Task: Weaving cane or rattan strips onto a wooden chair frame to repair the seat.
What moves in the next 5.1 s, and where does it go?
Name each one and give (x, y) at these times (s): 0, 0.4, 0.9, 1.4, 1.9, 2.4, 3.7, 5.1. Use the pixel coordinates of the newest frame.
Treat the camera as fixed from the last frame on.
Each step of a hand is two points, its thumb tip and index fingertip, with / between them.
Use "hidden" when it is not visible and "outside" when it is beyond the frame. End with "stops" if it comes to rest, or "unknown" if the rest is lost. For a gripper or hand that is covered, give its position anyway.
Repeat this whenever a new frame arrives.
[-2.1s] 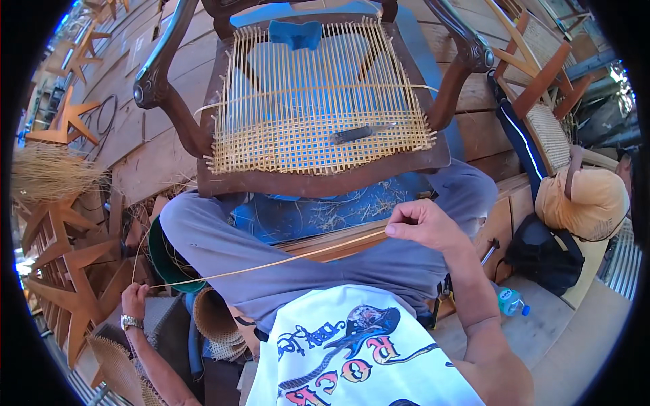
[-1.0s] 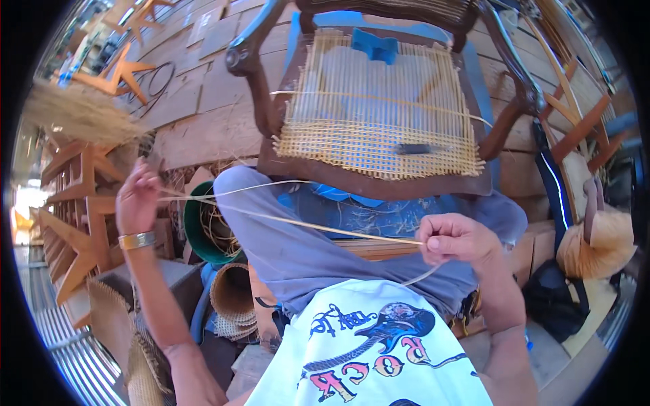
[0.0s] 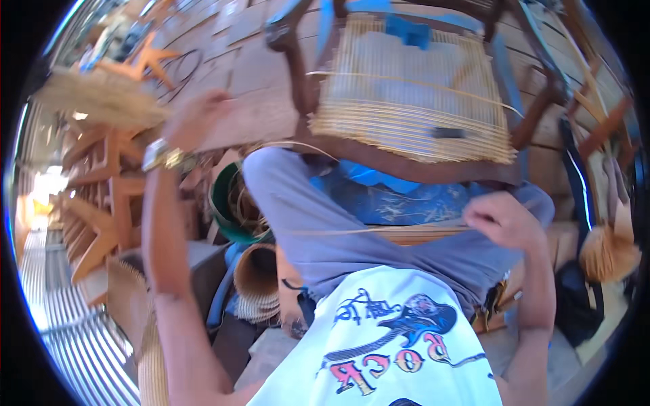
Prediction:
long thin cane strip: (340, 231) (339, 233) (388, 188) (428, 232) (413, 203) (493, 234) (422, 233) (465, 229)
yellow and green handled snips: (499, 300) (499, 300) (499, 300) (499, 300) (499, 300) (499, 300) (514, 289) (498, 260)
left hand: (229, 107)/(227, 99) (283, 165)/(278, 156) (135, 113)/(132, 110) (364, 231)/(354, 237) (200, 149)/(200, 150) (479, 228)/(484, 215) (446, 222)/(442, 223) (481, 225)/(475, 226)
right hand: (474, 222)/(475, 220) (492, 223)/(491, 221) (456, 205)/(455, 203) (489, 237)/(489, 236) (506, 234)/(504, 236) (519, 238)/(521, 240) (510, 295)/(506, 281) (484, 270)/(484, 257)

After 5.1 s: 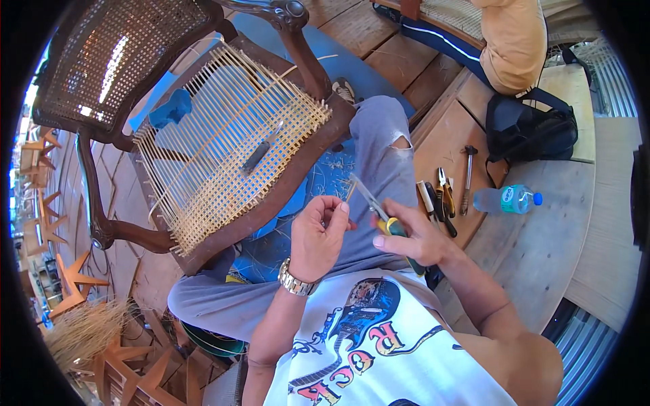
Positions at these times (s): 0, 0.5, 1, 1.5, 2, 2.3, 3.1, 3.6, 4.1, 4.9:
long thin cane strip: (333, 223) (243, 276) (250, 256) (243, 274) (248, 296) (249, 293) (254, 300) (253, 300) (252, 296) (248, 311)
yellow and green handled snips: (388, 221) (463, 169) (460, 171) (460, 171) (455, 175) (452, 172) (473, 129) (473, 140) stops
small hammer: (468, 178) (468, 178) (468, 178) (468, 178) (468, 178) (468, 178) (468, 178) (469, 179) (441, 237) (432, 233)
left hand: (345, 207)/(343, 209) (247, 222)/(247, 222) (251, 229)/(251, 231) (233, 252)/(242, 249) (226, 261)/(236, 258) (225, 257)/(235, 256) (228, 261)/(240, 261) (230, 261)/(241, 261) (228, 258)/(240, 257) (217, 271)/(227, 268)
right hand: (380, 244)/(377, 225) (451, 179)/(468, 170) (423, 214)/(424, 193) (468, 169)/(470, 168) (458, 193)/(466, 190) (454, 190)/(461, 187) (477, 146)/(481, 147) (465, 170)/(473, 169) (416, 224)/(423, 217) outside

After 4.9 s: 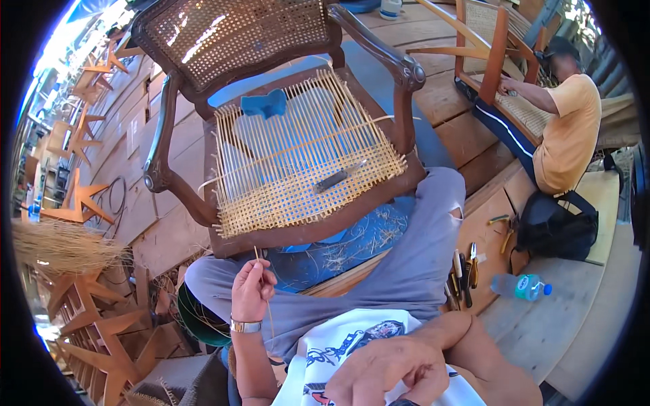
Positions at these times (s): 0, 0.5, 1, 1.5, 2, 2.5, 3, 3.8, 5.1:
long thin cane strip: (269, 310) (285, 267) (267, 268) (275, 253) (342, 248) hidden hidden hidden (238, 321)
plastic water bottle with teal label: (521, 287) (521, 287) (521, 287) (522, 285) (542, 293) (367, 248) (263, 322) (257, 281) (197, 366)
blue bottle cap: (547, 289) (547, 289) (547, 289) (544, 287) (580, 294) (378, 240) (200, 355) (192, 305) (187, 310)
left hand: (255, 263)/(265, 264) (285, 258)/(294, 260) (277, 253)/(282, 244) (282, 252)/(292, 254) (366, 278)/(372, 269) (332, 238)/(330, 196) (276, 302)/(283, 275) (262, 273)/(248, 259) (219, 289)/(220, 287)
right hand: outside outside (454, 261)/(445, 262) (504, 274)/(521, 296) (420, 167)/(450, 150) (369, 260)/(372, 199) (311, 302)/(287, 252) (292, 284)/(284, 237) (280, 257)/(280, 198)

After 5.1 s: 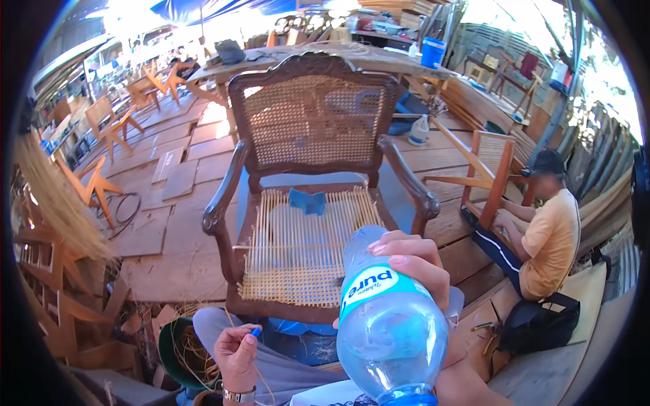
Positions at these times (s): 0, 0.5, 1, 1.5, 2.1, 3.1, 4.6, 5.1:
long thin cane strip: (254, 365) (250, 345) (237, 327) (224, 324) (231, 326) (285, 369) (325, 375) (238, 302)
plastic water bottle with teal label: (384, 304) (458, 270) (468, 272) (462, 294) (473, 293) (327, 314) (361, 357) (509, 346)
blue bottle cap: (256, 332) (263, 323) (255, 327) (247, 332) (253, 332) (305, 298) (327, 339) (538, 330)
left hand: (248, 335)/(245, 334) (256, 326)/(261, 323) (247, 329)/(253, 326) (239, 334)/(243, 330) (244, 333)/(249, 329) (308, 308)/(302, 294) (330, 352)/(331, 330) (236, 302)/(240, 298)
right hand: (359, 302)/(393, 263) (427, 253)/(491, 219) (424, 250)/(511, 217) (409, 272)/(512, 235) (419, 278)/(518, 244) (324, 337)/(330, 298) (364, 391)/(348, 343) (500, 347)/(514, 341)

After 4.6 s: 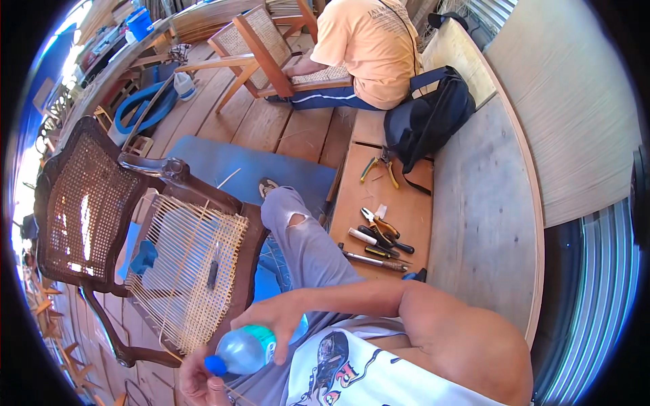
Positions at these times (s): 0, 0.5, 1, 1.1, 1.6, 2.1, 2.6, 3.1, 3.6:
long thin cane strip: (236, 394) (185, 384) (179, 385) (177, 386) outside outside outside hidden hidden
plastic water bottle with teal label: (256, 344) (405, 166) hidden hidden hidden (437, 181) stops
blue bottle cap: (214, 364) (417, 128) hidden hidden hidden (408, 188) (408, 188) hidden hidden
short flat rattan guide strip: (183, 266) (183, 266) (183, 266) (183, 266) (183, 266) (183, 266) (183, 266) (183, 266) (195, 280)
left hand: (214, 380)/(199, 363) (184, 386)/(183, 380) outside (208, 400)/(212, 394) outside outside/(283, 395) (171, 405)/(178, 405) (152, 362)/(146, 361) (176, 356)/(178, 353)
right hand: (289, 366)/(237, 343) (395, 177)/(405, 156) unknown

